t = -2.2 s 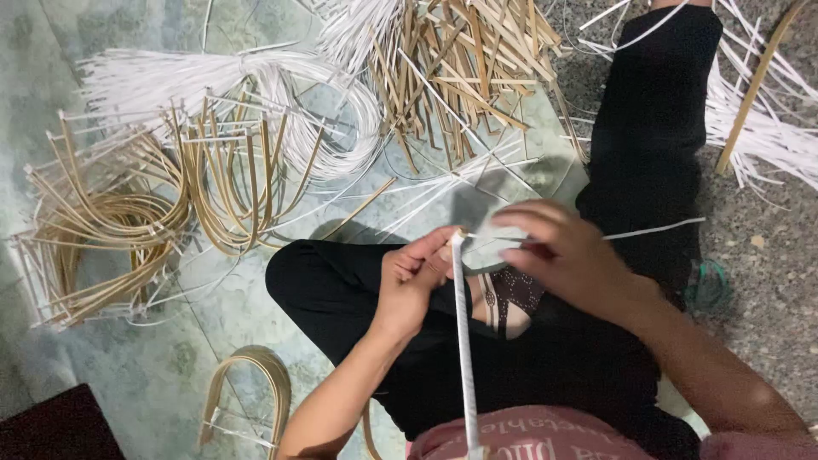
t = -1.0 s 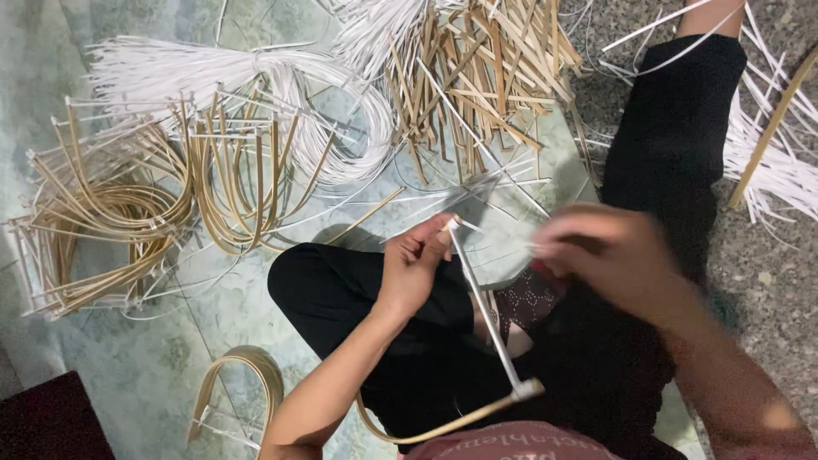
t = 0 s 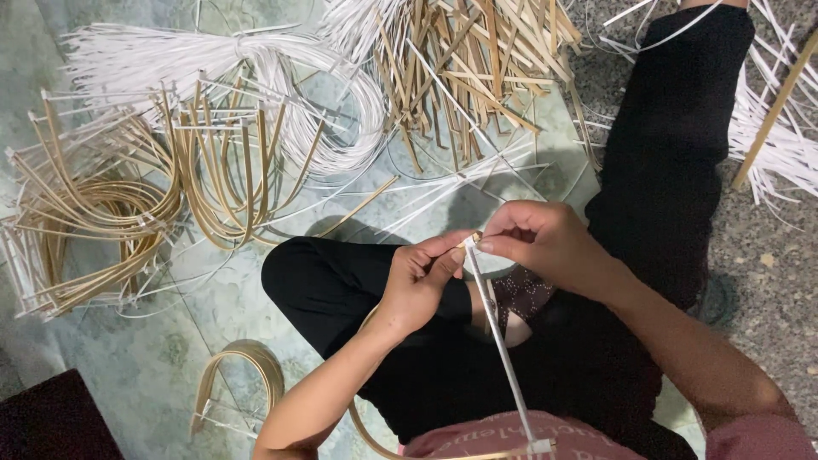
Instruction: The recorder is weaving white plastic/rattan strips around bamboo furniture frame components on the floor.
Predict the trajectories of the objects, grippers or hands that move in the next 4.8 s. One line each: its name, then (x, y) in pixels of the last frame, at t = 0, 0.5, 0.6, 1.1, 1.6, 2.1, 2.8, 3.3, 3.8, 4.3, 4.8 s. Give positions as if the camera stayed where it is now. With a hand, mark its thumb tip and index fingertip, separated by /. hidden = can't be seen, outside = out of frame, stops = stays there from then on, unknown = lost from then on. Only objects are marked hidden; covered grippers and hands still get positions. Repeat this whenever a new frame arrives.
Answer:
U-shaped bamboo frame with white-wrapped crossbar: (504, 351) (507, 360) (514, 356) (395, 309) (481, 357) (506, 369) (498, 323) (451, 191) (411, 137) (465, 126) (384, 154)
green-handled scissors: (716, 298) (716, 298) (716, 298) (716, 298) (716, 298) (716, 298) (716, 298) (716, 298) (676, 265) (572, 294) (498, 274)
white plastic strip: (492, 256) (485, 257) (466, 255) (496, 232) (471, 252) (467, 250) (639, 57) (492, 303) hidden hidden hidden
left hand: (465, 254)/(477, 237) (467, 264)/(480, 250) (467, 266)/(472, 271) (458, 245)/(468, 238) (476, 277)/(490, 259) (494, 307)/(514, 302) (411, 199)/(417, 196) (377, 167)/(384, 155) (360, 165)/(347, 129) (442, 224)/(446, 213) (436, 240)/(439, 231)
right hand: (486, 250)/(489, 244) (481, 258)/(478, 248) (472, 259)/(473, 250) (508, 243)/(497, 230) (515, 268)/(532, 282) (455, 246)/(477, 260) (663, 139)/(591, 156) (522, 344)/(526, 346) (671, 286)/(684, 278) (556, 284)/(540, 274) (477, 297)/(486, 281)

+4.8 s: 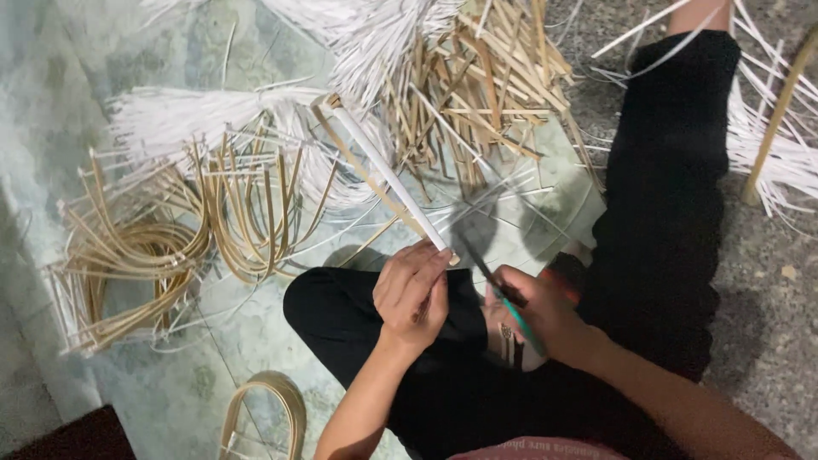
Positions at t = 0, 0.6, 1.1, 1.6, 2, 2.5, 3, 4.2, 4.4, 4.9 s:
U-shaped bamboo frame with white-wrapped crossbar: (381, 176) (231, 216) stops
green-handled scissors: (501, 294) (749, 276) (739, 286) (728, 296) stops
long curved bamboo strip: (371, 240) (371, 240) (388, 193) (337, 212) (290, 259) (264, 306) (270, 316) (370, 231) (378, 227) (360, 237)
short flat bamboo stick: hidden hidden hidden hidden hidden hidden (506, 191) (449, 206) (448, 205) (432, 207)
left hand: (439, 260)/(440, 250) (363, 226)/(357, 207) (382, 206)/(386, 194) (347, 217)/(342, 206) (229, 237)/(235, 225) (356, 303)/(361, 264) (387, 343)/(398, 324) (465, 277)/(461, 254) (467, 279)/(461, 258) (466, 274)/(448, 238)
right hand: (482, 318)/(491, 302) (758, 267)/(763, 286) (749, 255)/(746, 248) (562, 195)/(560, 184) (562, 152)/(561, 143) (539, 149)/(537, 139) (518, 221)/(520, 214) (486, 270)/(475, 252) (477, 278)/(472, 252) (483, 275)/(481, 263)

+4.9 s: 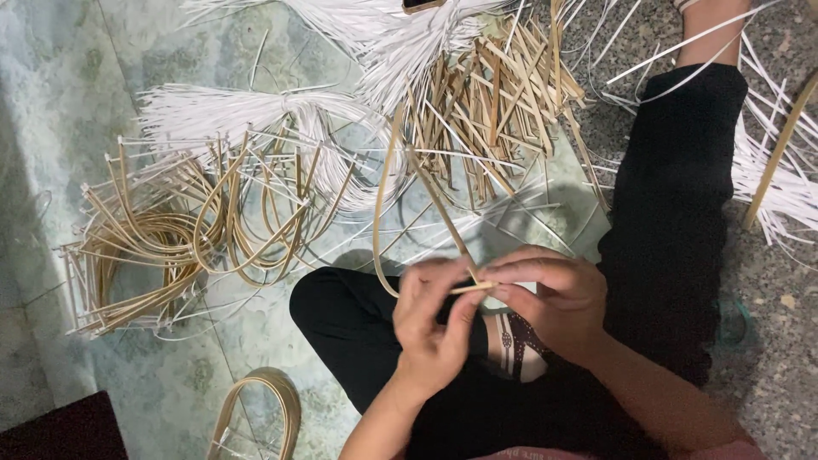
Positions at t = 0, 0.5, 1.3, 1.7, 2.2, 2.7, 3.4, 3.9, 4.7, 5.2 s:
long curved bamboo strip: (377, 243) (258, 315) (290, 310) (364, 293) (344, 211) (388, 291) (297, 286) (315, 271) (318, 272) (298, 287)
short flat bamboo stick: (445, 217) (391, 324) (373, 314) (463, 317) (468, 325) (472, 333) (396, 290) (402, 290) (398, 291) (368, 309)
long white plastic strip: hidden hidden (436, 215) (482, 229) (540, 283) (614, 245) (627, 276) (654, 258) (646, 258) (645, 245)
left hand: (478, 285)/(462, 249) (425, 324)/(416, 325) (415, 304)/(415, 297) (487, 319)/(487, 307) (360, 252)/(359, 243) (565, 355)/(567, 346) (433, 285)/(432, 268) (434, 288)/(433, 266) (433, 287)/(432, 269) (441, 301)/(446, 283)
right hand: (493, 287)/(492, 275) (444, 304)/(436, 295) (476, 245)/(474, 240) (544, 272)/(543, 274) unknown

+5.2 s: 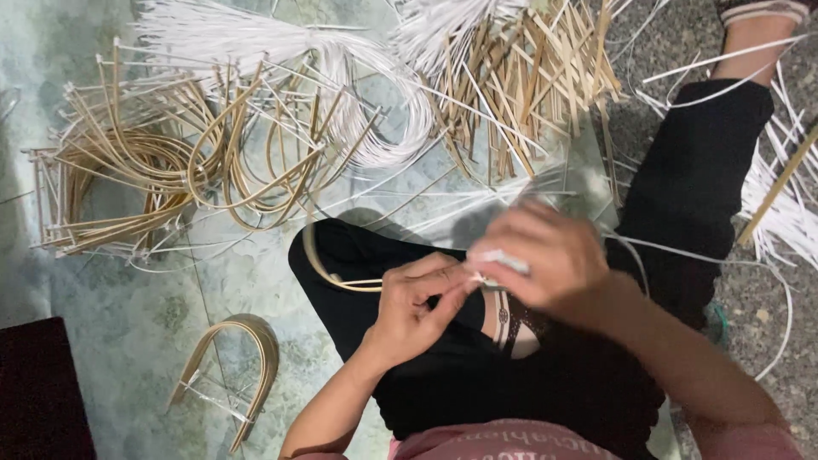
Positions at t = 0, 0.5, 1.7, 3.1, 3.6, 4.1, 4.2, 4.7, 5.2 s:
long curved bamboo strip: (311, 249) (325, 246) (342, 235) (334, 243) (316, 247) (415, 215) (436, 204) (471, 185) (445, 122)
short flat bamboo stick: (383, 284) (412, 286) (409, 279) (415, 295) (360, 305) (469, 230) (492, 242) (563, 286) (288, 52)
long white plastic strip: (703, 258) (694, 266) (738, 270) (770, 280) outside (791, 304) outside (752, 369) (683, 252)
left hand: (463, 286)/(473, 269) (466, 296)/(464, 289) (487, 280)/(498, 266) (523, 326)/(526, 298) (484, 339)/(481, 317) (444, 270)/(443, 250) (444, 261)/(450, 245) (468, 259)/(473, 248) (326, 167)/(330, 148)
right hand: (481, 269)/(484, 258) (498, 288)/(496, 277) (493, 342)/(517, 337) (548, 280)/(535, 290) (475, 312)/(460, 301) (524, 270)/(527, 260) (595, 298)/(607, 281) (766, 402)/(733, 387) outside

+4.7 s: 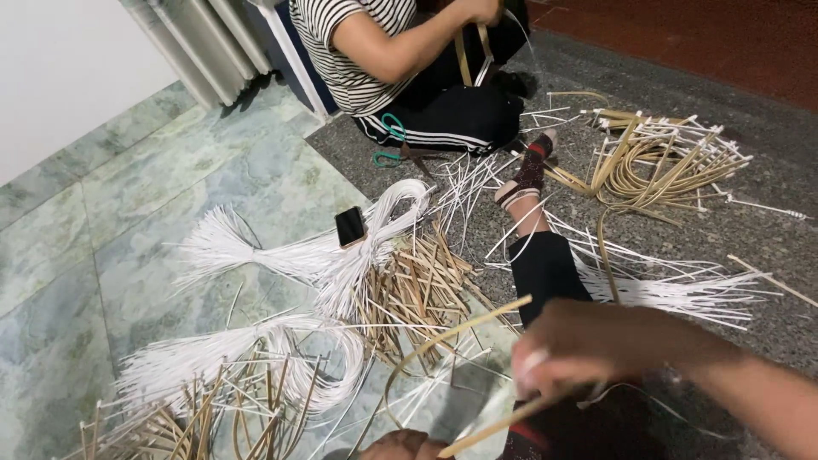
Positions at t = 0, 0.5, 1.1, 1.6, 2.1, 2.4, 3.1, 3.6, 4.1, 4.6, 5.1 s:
long curved bamboo strip: (396, 371) (348, 332) (386, 302) (390, 310) (385, 298) (383, 306) stops
short flat bamboo stick: (511, 419) (233, 333) (400, 300) (404, 320) (424, 321) (417, 315) (435, 313) (404, 316) (427, 298) (404, 323) (408, 327)
long white plastic strip: (613, 387) (541, 338) (457, 339) (507, 339) (488, 286) (450, 252) (487, 256) (473, 272) (465, 248) (433, 287) (479, 267)
left hand: (424, 437)/(425, 425) (271, 398)/(272, 384) (383, 361)/(381, 349) (394, 382)/(389, 365) (386, 379)/(379, 365) (382, 382)/(381, 368) (383, 384)/(376, 366) (375, 384)/(373, 369) (382, 386)/(379, 370) (368, 376)/(364, 366) (384, 365)/(384, 358)
right hand: (523, 373)/(530, 383) (607, 217)/(616, 216) (468, 335)/(459, 308) (412, 380)/(408, 377) (381, 347)/(397, 350) (450, 260)/(456, 268) (374, 356)/(381, 351) (428, 315)/(425, 314) (370, 356)/(376, 349) (435, 257)/(433, 257) (413, 321)/(392, 313)

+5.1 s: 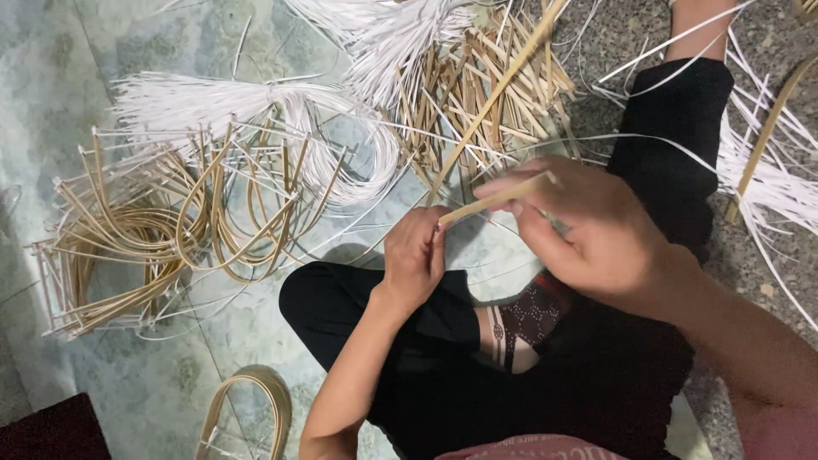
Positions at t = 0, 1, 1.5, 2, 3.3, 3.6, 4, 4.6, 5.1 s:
long curved bamboo strip: (460, 147) (386, 196) (419, 239) (365, 188) (466, 222) (395, 188) (364, 201) (418, 211) (406, 168)
short flat bamboo stick: (496, 199) (545, 250) (605, 281) (599, 241) (679, 344) (596, 254) (560, 242) (569, 203) (526, 262)
long white plastic strip: (639, 137) (588, 280) (556, 225) (576, 277) (540, 248) (559, 345) (518, 351) (531, 324) (745, 324)
left hand: (442, 223)/(445, 217) (457, 263)/(463, 250) (455, 312)/(475, 297) (466, 281)/(480, 262) (480, 330)/(505, 319) (459, 299)/(476, 276) (440, 287)/(454, 261) (458, 262)/(460, 248) (447, 276)/(449, 266)
right hand: (516, 206)/(491, 187) (612, 308)/(581, 259) (638, 169)/(614, 164) (621, 352)/(591, 314) (563, 202)/(550, 196) (579, 344)/(566, 341) (557, 386)/(552, 393) (560, 367)/(573, 385) (545, 287)/(554, 291)

